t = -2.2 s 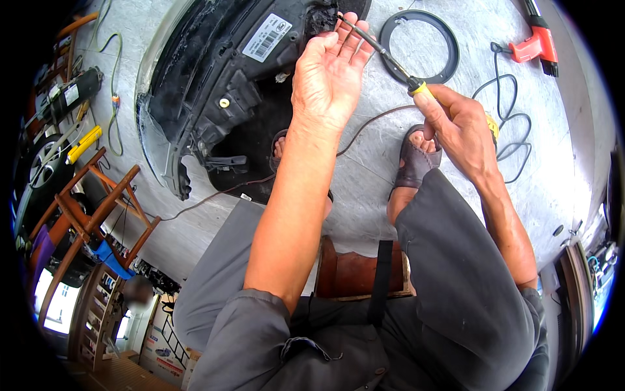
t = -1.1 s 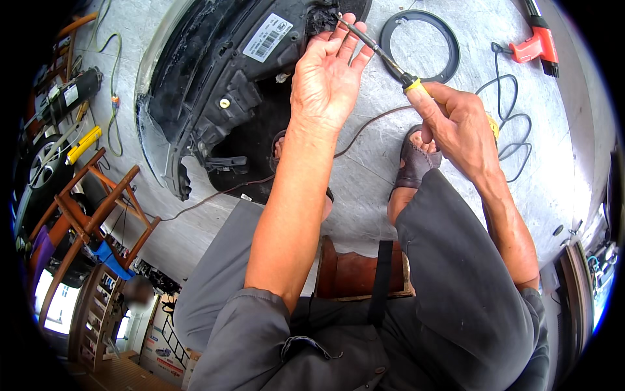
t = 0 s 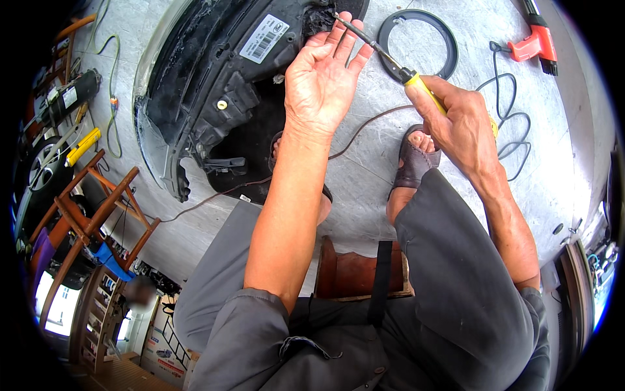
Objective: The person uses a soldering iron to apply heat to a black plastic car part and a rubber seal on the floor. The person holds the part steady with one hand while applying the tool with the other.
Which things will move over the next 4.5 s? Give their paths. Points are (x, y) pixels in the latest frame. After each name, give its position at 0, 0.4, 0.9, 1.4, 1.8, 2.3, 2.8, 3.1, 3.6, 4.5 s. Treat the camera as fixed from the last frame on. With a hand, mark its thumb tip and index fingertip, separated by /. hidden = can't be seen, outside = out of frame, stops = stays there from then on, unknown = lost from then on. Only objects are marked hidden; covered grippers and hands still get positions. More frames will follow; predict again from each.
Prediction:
yellow-handled soldering iron: (412, 80) (413, 80) (404, 88) (406, 81) (403, 88) (407, 82) (412, 81) (410, 81) (412, 81) (395, 97)
left hand: (329, 48)/(331, 32) (328, 48)/(332, 29) (330, 50)/(330, 30) (331, 52)/(330, 28) (330, 53)/(329, 28) (333, 51)/(328, 32) (331, 50)/(328, 32) (330, 50)/(326, 31) (327, 47)/(327, 31) (304, 101)/(315, 88)
right hand: (413, 91)/(417, 87) (413, 91)/(415, 92) (405, 95)/(406, 105) (406, 93)/(408, 91) (403, 99)/(406, 96) (407, 93)/(409, 92) (411, 91)/(413, 90) (411, 92)/(413, 91) (412, 91)/(414, 91) (415, 95)/(378, 124)

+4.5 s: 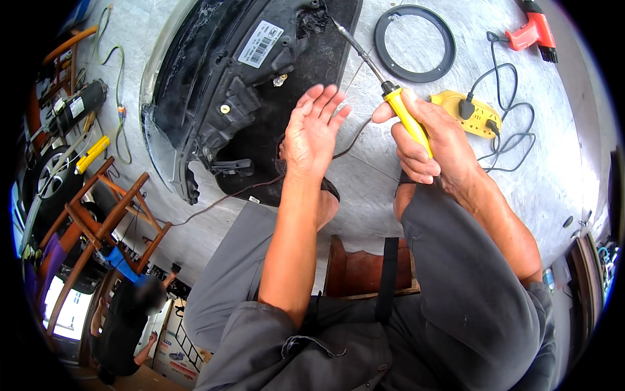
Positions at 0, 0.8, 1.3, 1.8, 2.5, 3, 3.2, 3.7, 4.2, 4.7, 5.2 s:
yellow-handled soldering iron: (393, 95) (391, 94) (389, 94) hidden hidden (388, 94) (388, 94) (388, 93) (381, 92) (369, 85) (361, 81)
left hand: (307, 103)/(317, 90) (281, 131)/(289, 149) stops

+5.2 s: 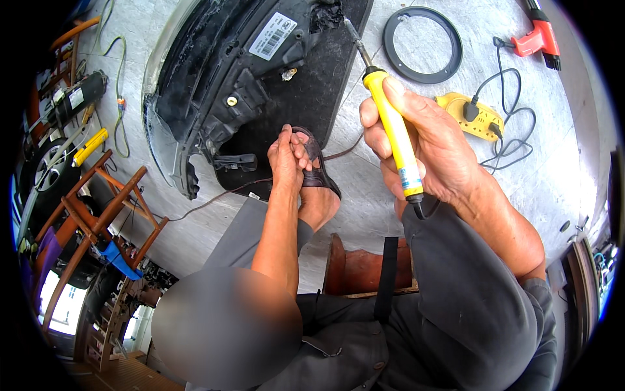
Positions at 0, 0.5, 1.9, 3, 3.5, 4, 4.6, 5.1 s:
yellow-handled soldering iron: (375, 78) (373, 75) (381, 90) (406, 99) (447, 63) (442, 54) (447, 44) (444, 47)
right hand: (395, 76)/(366, 119) (393, 72)/(363, 117) (392, 95)/(368, 139) (395, 116)/(408, 131) (451, 81)/(453, 58) (449, 70)/(449, 50) (453, 62)/(453, 44) (450, 63)/(450, 45)

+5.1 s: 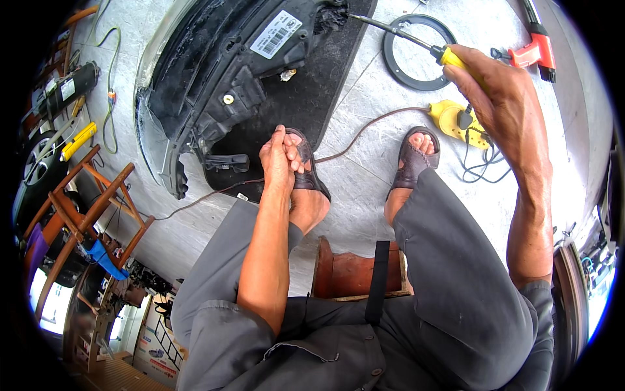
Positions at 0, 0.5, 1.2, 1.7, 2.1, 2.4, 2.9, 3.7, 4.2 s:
yellow-handled soldering iron: (445, 57) (446, 60) (446, 59) (438, 68) (434, 70) (449, 71) (398, 92) (374, 86) (365, 78)
right hand: (450, 73)/(451, 55) (452, 76)/(452, 56) (451, 76)/(451, 60) (443, 79)/(443, 70) (439, 84)/(438, 69) (447, 86)/(448, 63) (393, 95)/(389, 91) (370, 93)/(373, 87) (360, 86)/(364, 78)

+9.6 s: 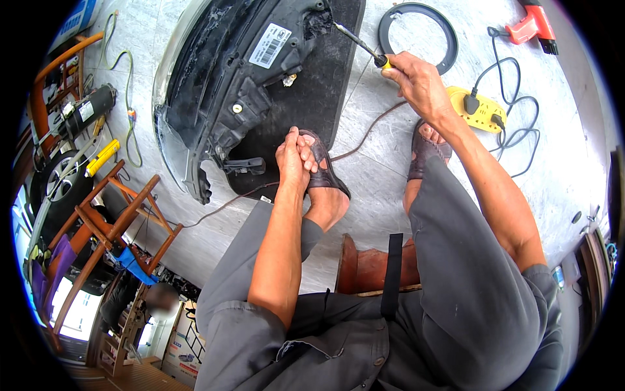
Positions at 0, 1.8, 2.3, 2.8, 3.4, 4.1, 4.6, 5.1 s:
yellow-handled soldering iron: (386, 65) (386, 63) (386, 62) (386, 65) (375, 71) (340, 86) stops
right hand: (386, 73)/(384, 62) (386, 71)/(385, 61) (387, 71)/(385, 60) (386, 72)/(385, 62) (371, 80)/(373, 69) (337, 95)/(337, 93) stops

